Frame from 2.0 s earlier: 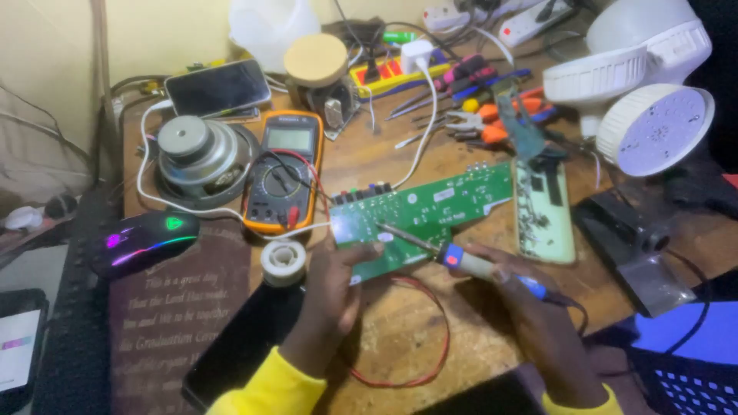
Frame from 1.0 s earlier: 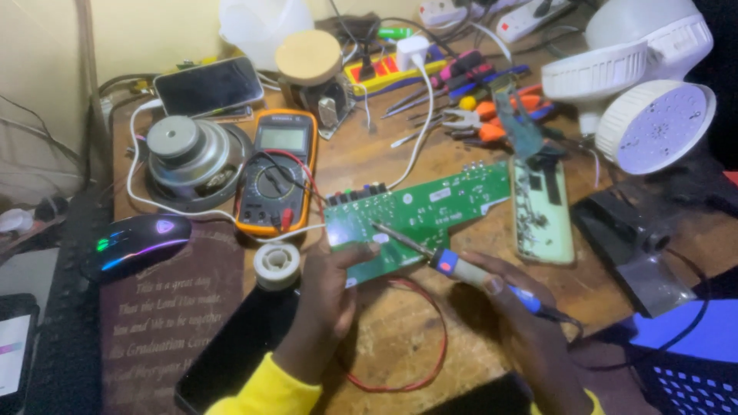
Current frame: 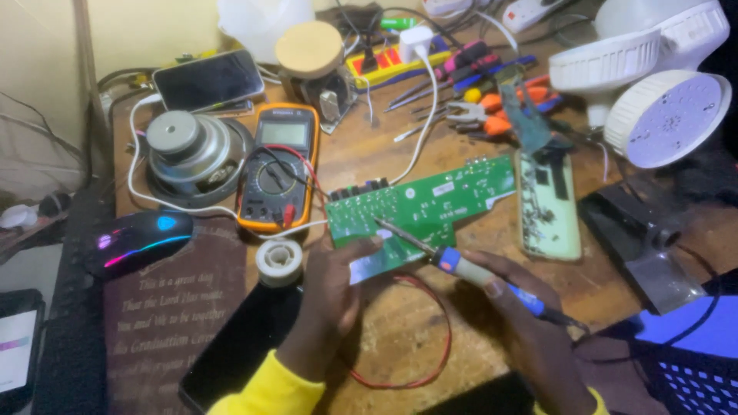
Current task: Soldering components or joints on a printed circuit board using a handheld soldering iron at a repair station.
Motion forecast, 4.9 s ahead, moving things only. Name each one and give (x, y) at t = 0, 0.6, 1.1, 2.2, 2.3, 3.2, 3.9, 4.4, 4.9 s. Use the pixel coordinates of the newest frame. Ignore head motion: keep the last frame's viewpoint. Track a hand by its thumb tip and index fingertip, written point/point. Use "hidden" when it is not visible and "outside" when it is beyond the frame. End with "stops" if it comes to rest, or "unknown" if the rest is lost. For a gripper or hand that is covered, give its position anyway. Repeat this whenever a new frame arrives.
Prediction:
right hand: (485, 282)/(467, 261) (478, 288)/(464, 264) (477, 289)/(464, 265) (472, 307)/(461, 274) (471, 308)/(460, 275) (478, 295)/(467, 267) (497, 276)/(480, 254) (487, 282)/(473, 252) (479, 280)/(465, 253)

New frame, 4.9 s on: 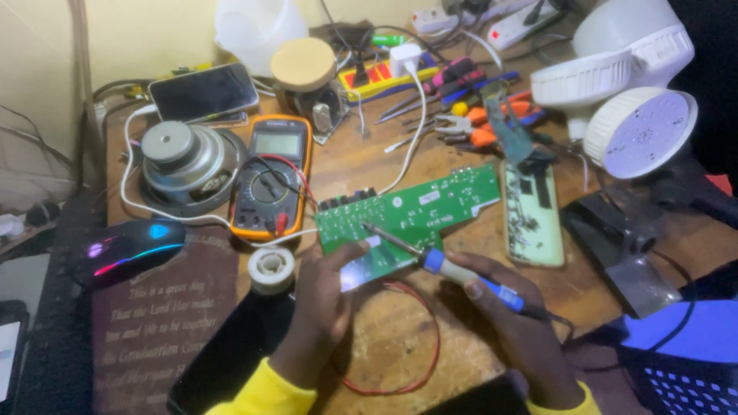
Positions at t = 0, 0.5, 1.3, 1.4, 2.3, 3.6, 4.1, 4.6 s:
green circuit board: (405, 222) (408, 221) (407, 221) (406, 220) (407, 223) (439, 248) (483, 277) (477, 276)
blue and grey soldering iron: (451, 270) (451, 272) (454, 268) (451, 270) (452, 271) (546, 244) (521, 291) (510, 297)
left hand: (376, 252)/(362, 231) (386, 274)/(378, 244) (372, 246)/(357, 220) (371, 247)/(355, 220) (372, 248)/(357, 220) (413, 287)/(404, 257) (463, 374)/(476, 319) (463, 380)/(471, 318)
right hand: (465, 285)/(452, 259) (464, 291)/(452, 264) (472, 286)/(459, 259) (468, 287)/(454, 259) (468, 289)/(457, 262) (580, 270)/(568, 239) (515, 341)/(519, 297) (498, 344)/(504, 309)

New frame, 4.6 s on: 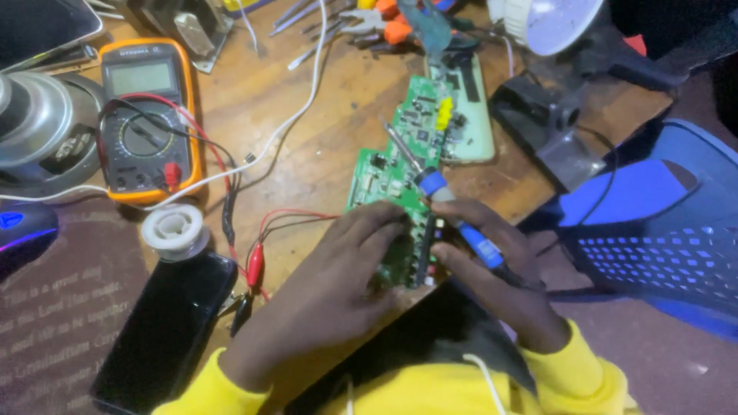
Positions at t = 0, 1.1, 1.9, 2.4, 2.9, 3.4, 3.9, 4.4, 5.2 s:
green circuit board: (407, 184) (359, 174) stops
blue and grey soldering iron: (444, 198) (416, 185) (413, 187) stops
left hand: (409, 293)/(408, 229) (368, 245)/(377, 219) (371, 231)/(375, 224) (370, 224)/(376, 226) (372, 226)/(375, 227) (368, 227)/(375, 227) (368, 231)/(368, 232) (373, 228)/(375, 226) (378, 223)/(381, 221)
right hand: (440, 248)/(440, 212) (413, 257)/(421, 198) (414, 258)/(422, 203) (413, 260)/(423, 202) (412, 261)/(420, 204) (411, 261)/(420, 203) (412, 260)/(419, 204) stops

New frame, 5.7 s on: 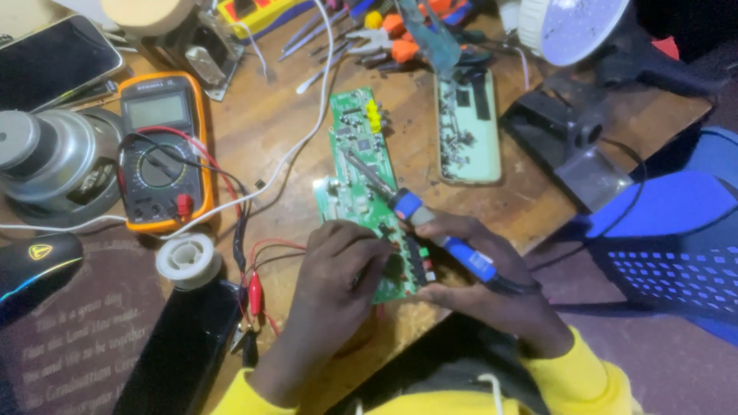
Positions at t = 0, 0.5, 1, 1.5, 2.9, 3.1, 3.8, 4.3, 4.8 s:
green circuit board: (368, 197) (369, 196) (370, 197) (369, 199) (341, 187) (307, 179) (337, 197) stops
blue and grey soldering iron: (420, 216) (421, 214) (420, 218) (418, 219) (354, 196) (396, 168) (414, 235) (410, 238) (407, 239)
left hand: (389, 252)/(392, 250) (388, 255)/(389, 250) (387, 256)/(389, 248) (385, 257)/(389, 253) (369, 278)/(337, 228) (301, 228)/(280, 210) (305, 227)/(298, 213) (304, 229)/(291, 199) (300, 225)/(289, 218)
right hand: (421, 290)/(425, 232) (422, 290)/(426, 231) (421, 292)/(425, 237) (421, 292)/(424, 233) (356, 287)/(352, 216) (421, 231)/(410, 186) (441, 246)/(425, 222) (434, 252)/(420, 229) (430, 257)/(416, 230)

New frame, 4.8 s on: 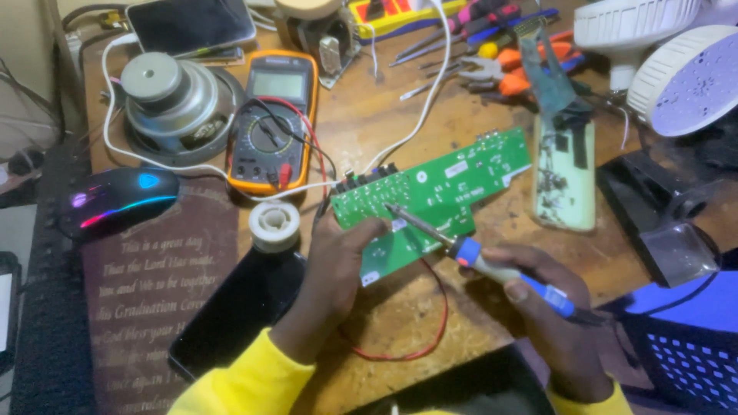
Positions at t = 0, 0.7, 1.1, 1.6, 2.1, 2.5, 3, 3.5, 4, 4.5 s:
left hand: (385, 222)/(372, 213) (387, 221)/(384, 213) (386, 222)/(384, 213) (387, 221)/(380, 205) (383, 218)/(381, 218) (388, 220)/(384, 215) (388, 221)/(390, 227) (388, 224)/(386, 226) (386, 222)/(379, 232) (386, 221)/(380, 212)
right hand: (508, 285)/(492, 256) (504, 279)/(487, 252) (505, 280)/(489, 253) (505, 285)/(486, 258) (501, 284)/(484, 260) (505, 280)/(487, 252) (510, 283)/(492, 259) (509, 288)/(493, 268) (510, 279)/(498, 256) (522, 259)/(498, 238)

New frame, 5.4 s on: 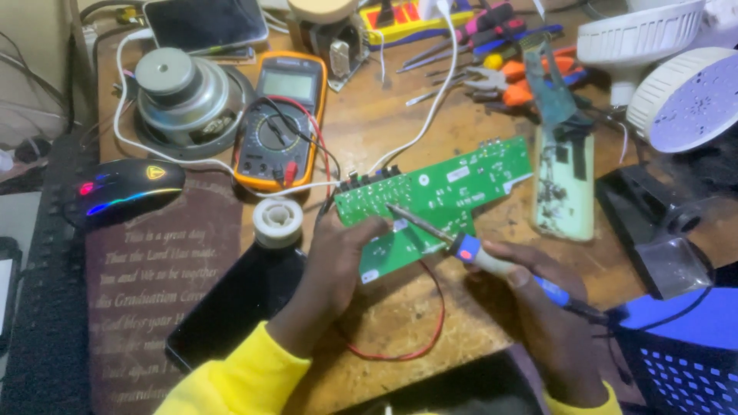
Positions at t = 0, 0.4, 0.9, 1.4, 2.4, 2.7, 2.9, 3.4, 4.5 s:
green circuit board: (428, 204) (427, 203) (428, 202) (429, 201) (482, 234) (487, 228) (480, 224) (479, 233) (485, 232)
blue and grey soldering iron: (485, 258) (482, 257) (486, 255) (486, 254) (549, 202) (543, 230) (538, 234) (530, 245) (538, 247)
left hand: (390, 221)/(384, 216) (389, 219)/(387, 206) (395, 219)/(387, 203) (392, 218)/(381, 201) (444, 301)/(450, 261) (490, 348)/(477, 284) (499, 348)/(485, 283) (480, 304)/(485, 284) (499, 296)/(488, 299)
right hand: (512, 272)/(492, 248) (504, 275)/(488, 256) (512, 268)/(493, 244) (514, 266)/(494, 244) (547, 271)/(550, 222) (537, 296)/(541, 252) (536, 284)/(535, 259) (536, 282)/(520, 261) (541, 281)/(527, 258)

